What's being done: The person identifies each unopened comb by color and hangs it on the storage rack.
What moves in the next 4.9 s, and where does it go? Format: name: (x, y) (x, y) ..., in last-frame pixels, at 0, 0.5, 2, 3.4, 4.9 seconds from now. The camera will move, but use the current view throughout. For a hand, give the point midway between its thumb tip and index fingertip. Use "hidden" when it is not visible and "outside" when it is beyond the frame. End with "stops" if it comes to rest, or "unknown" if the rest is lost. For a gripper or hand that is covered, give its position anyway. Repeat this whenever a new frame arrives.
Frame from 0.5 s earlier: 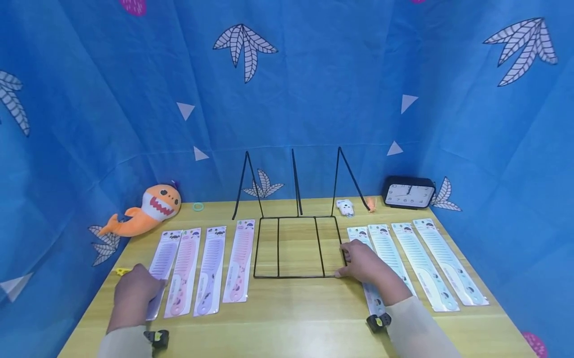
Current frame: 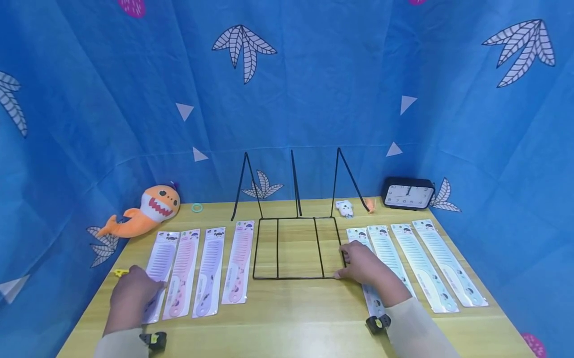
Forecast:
packaged purple comb: (154, 272) (155, 270) (223, 248) (283, 239) (295, 192)

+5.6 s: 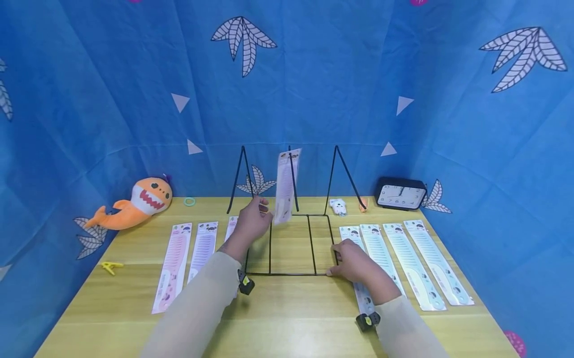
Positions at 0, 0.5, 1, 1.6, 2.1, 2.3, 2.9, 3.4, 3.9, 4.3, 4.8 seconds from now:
packaged pink comb: (173, 266) (173, 266) (173, 266) (168, 266) (162, 266) (158, 259) (178, 225) (207, 246) (211, 246) (214, 243) (227, 220)
left hand: (272, 207) (207, 240) (175, 264) (164, 268) (159, 260) (155, 252) (177, 232) (201, 248) (205, 248) (208, 245) (216, 223)

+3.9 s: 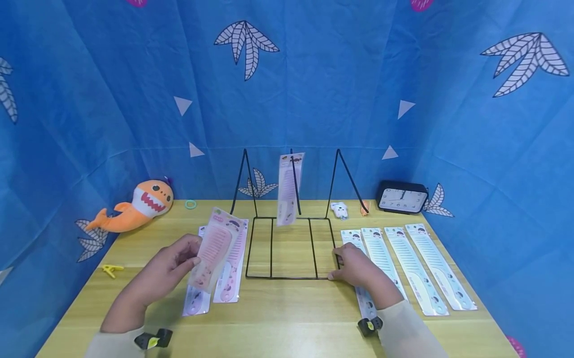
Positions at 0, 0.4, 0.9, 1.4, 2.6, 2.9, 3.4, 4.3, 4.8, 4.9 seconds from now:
packaged pink comb: (214, 250) (217, 246) (229, 223) (241, 201) (248, 187) stops
packaged purple comb: (196, 298) (196, 298) (196, 298) (196, 298) (196, 298) (196, 298) (196, 298) (196, 298) (200, 280) (199, 280)
left hand: (206, 251) (210, 247) (218, 226) (231, 206) (244, 200) (243, 200) (223, 213) (200, 266) (191, 265) (187, 264)

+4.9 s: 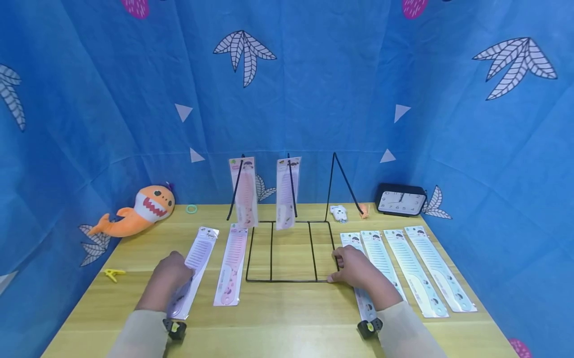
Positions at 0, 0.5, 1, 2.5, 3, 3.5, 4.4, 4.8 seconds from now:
packaged purple comb: (195, 271) (189, 266) (180, 223) (279, 250) (288, 248) (289, 238) (290, 204) (289, 202)
left hand: (188, 268) (181, 260) (186, 229) (267, 255) (274, 254) (279, 244) (283, 211) (281, 208)

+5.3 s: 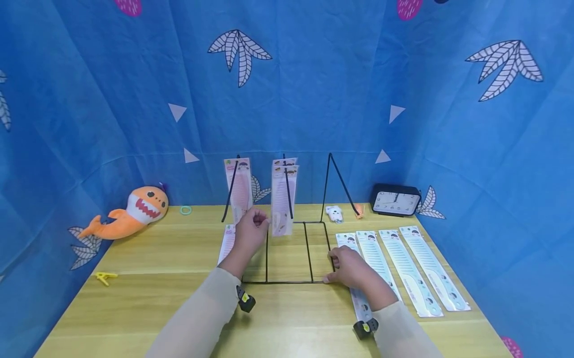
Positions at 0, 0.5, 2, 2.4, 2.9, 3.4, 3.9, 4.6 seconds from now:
packaged pink comb: (228, 241) (228, 241) (202, 261) (199, 264) (197, 269) (193, 272) (184, 251) (193, 241)
left hand: (270, 218) (233, 251) (201, 262) (197, 262) (196, 267) (188, 264) (178, 242) (198, 236)

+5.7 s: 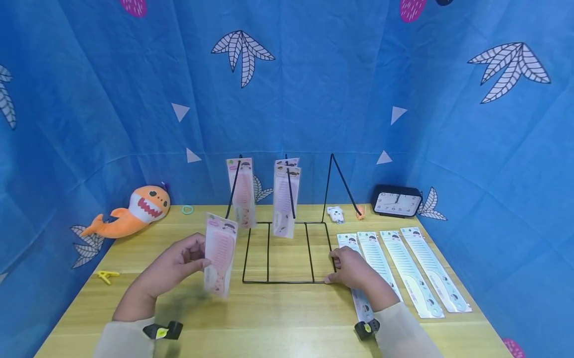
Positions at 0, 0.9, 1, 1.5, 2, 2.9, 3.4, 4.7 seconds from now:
packaged pink comb: (220, 254) (222, 256) (223, 254) (231, 231) (240, 211) (243, 202) stops
left hand: (214, 254) (217, 252) (217, 250) (224, 231) (233, 217) (239, 208) (238, 207) (250, 260)

